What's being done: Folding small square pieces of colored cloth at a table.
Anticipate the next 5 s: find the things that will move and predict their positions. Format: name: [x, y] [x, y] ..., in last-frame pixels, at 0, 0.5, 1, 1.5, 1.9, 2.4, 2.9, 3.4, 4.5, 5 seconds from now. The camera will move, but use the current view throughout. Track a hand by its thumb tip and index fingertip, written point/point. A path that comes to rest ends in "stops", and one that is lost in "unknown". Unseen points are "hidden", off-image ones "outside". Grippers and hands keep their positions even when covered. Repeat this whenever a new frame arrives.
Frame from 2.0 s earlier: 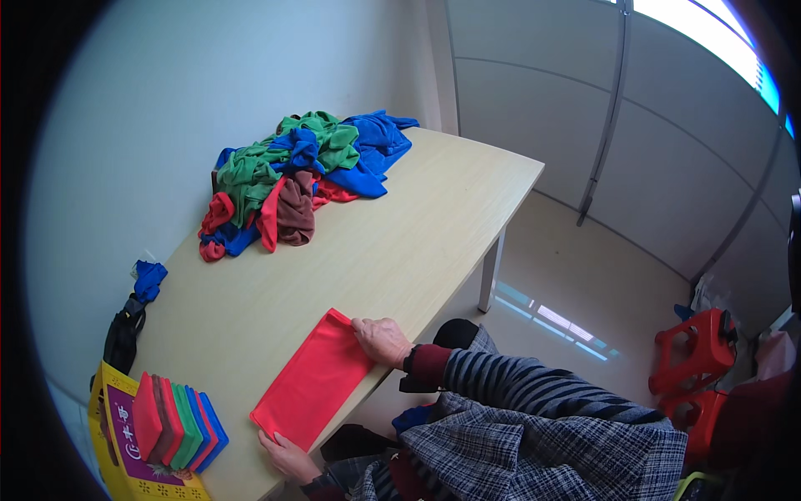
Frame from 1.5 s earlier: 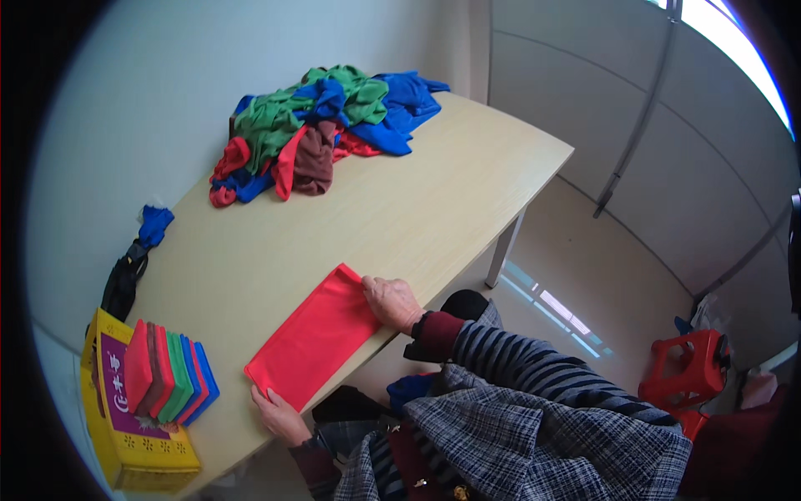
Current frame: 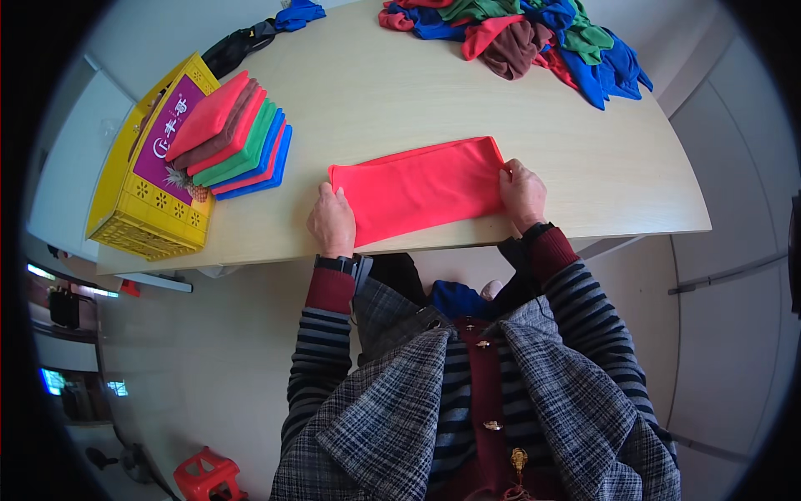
left hand: [341, 189]/[332, 195] [343, 190]/[332, 190] [400, 209]/[383, 181] [395, 206]/[383, 180] [408, 201]/[398, 175] unknown
right hand: [501, 172]/[508, 170] [509, 176]/[515, 173] [510, 181]/[516, 170] [512, 177]/[519, 166] [421, 203]/[428, 171] unknown

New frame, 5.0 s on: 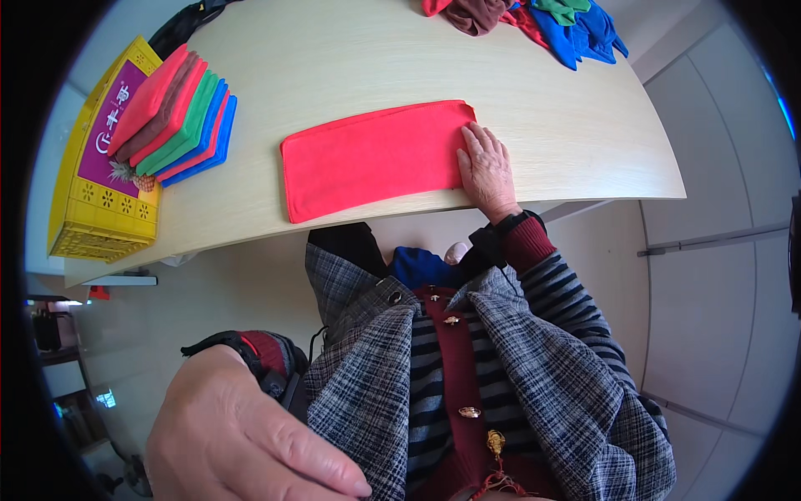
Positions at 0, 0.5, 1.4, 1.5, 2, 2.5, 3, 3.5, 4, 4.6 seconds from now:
red cloth: [378, 158] [378, 158] [389, 153] [395, 154] [376, 153] [437, 143] [438, 147] [431, 142] [424, 141] [413, 143]

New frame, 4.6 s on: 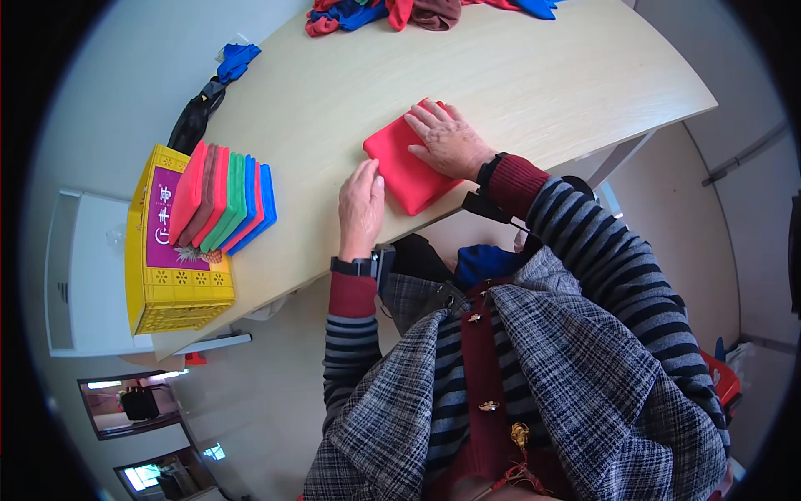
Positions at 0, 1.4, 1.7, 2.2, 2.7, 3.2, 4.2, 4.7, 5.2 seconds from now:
left hand: [381, 179]/[373, 159] [443, 185]/[410, 157] [440, 193]/[418, 165] [439, 183]/[422, 161] [439, 184]/[424, 162] [442, 190]/[428, 165] [422, 202]/[415, 175] [417, 208]/[413, 178] [416, 212]/[413, 180]

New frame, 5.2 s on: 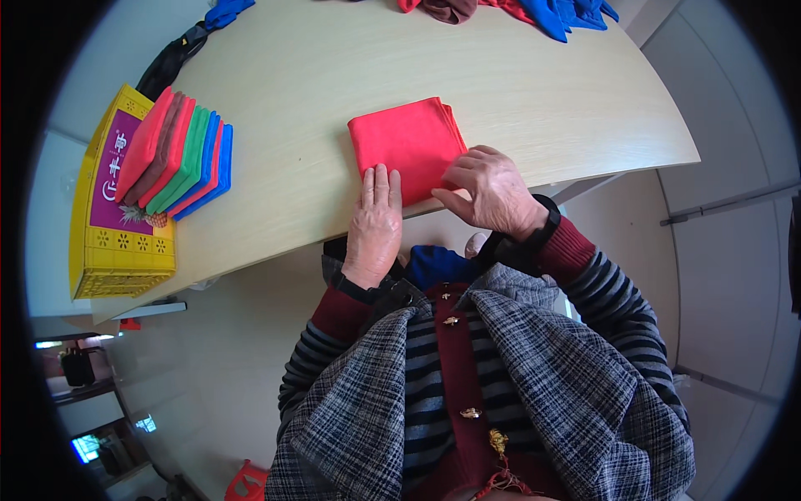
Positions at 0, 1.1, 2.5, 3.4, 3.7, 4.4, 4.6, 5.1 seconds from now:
red cloth: [408, 152] [416, 164] [412, 159] [411, 161] [412, 161] [415, 162] [415, 159] [394, 166]
left hand: [386, 206]/[390, 171] [432, 110]/[433, 106] [390, 159]/[383, 126] [375, 205]/[354, 194] [403, 169]/[384, 141] [423, 185]/[403, 146] [412, 216]/[409, 179] [343, 182]/[349, 152]
right hand: [450, 194]/[443, 163] [384, 173]/[392, 143] [385, 173]/[393, 133] [407, 158]/[411, 128] [406, 174]/[415, 133] [408, 174]/[419, 134] [412, 173]/[422, 133] [413, 228]/[403, 187]

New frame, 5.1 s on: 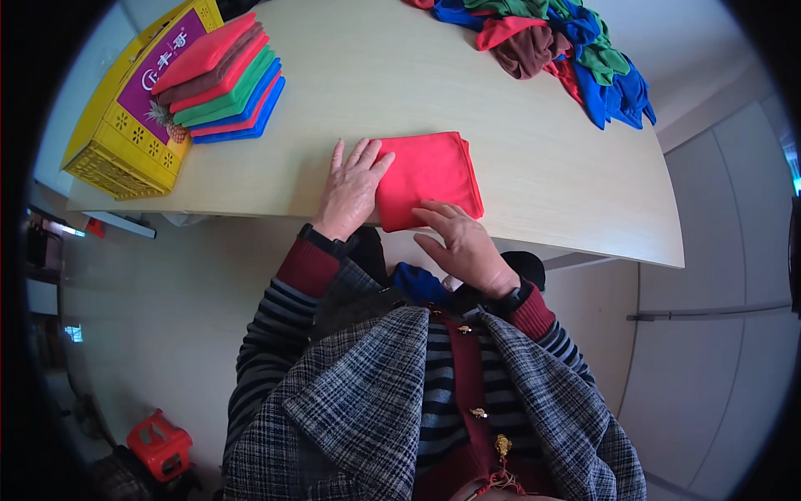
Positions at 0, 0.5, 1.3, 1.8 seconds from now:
left hand: [371, 175]/[388, 151] [420, 212]/[410, 170] [426, 245]/[423, 197] [416, 247]/[418, 202]
right hand: [421, 239]/[425, 200] [418, 182]/[429, 146] [420, 184]/[428, 150] [414, 187]/[420, 152]

